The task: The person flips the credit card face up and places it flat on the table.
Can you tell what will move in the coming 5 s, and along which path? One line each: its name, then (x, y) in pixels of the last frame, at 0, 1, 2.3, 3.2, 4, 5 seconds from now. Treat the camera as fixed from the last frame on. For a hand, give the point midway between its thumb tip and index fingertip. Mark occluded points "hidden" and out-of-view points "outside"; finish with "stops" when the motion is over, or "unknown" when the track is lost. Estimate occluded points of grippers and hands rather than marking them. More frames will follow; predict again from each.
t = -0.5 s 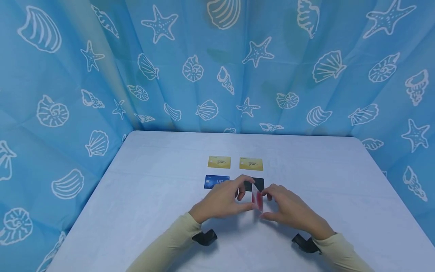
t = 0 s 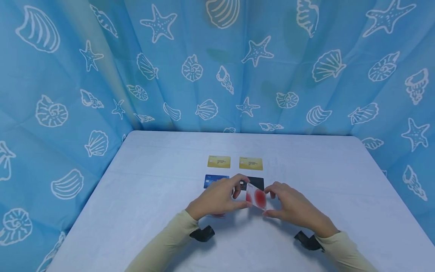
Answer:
white credit card with red circles: (256, 197) (255, 199) (254, 206) (252, 209) (255, 213) (255, 212)
left hand: (252, 191) (247, 195) (245, 203) (244, 207) stops
right hand: (264, 202) (266, 202) (265, 208) (264, 210) stops

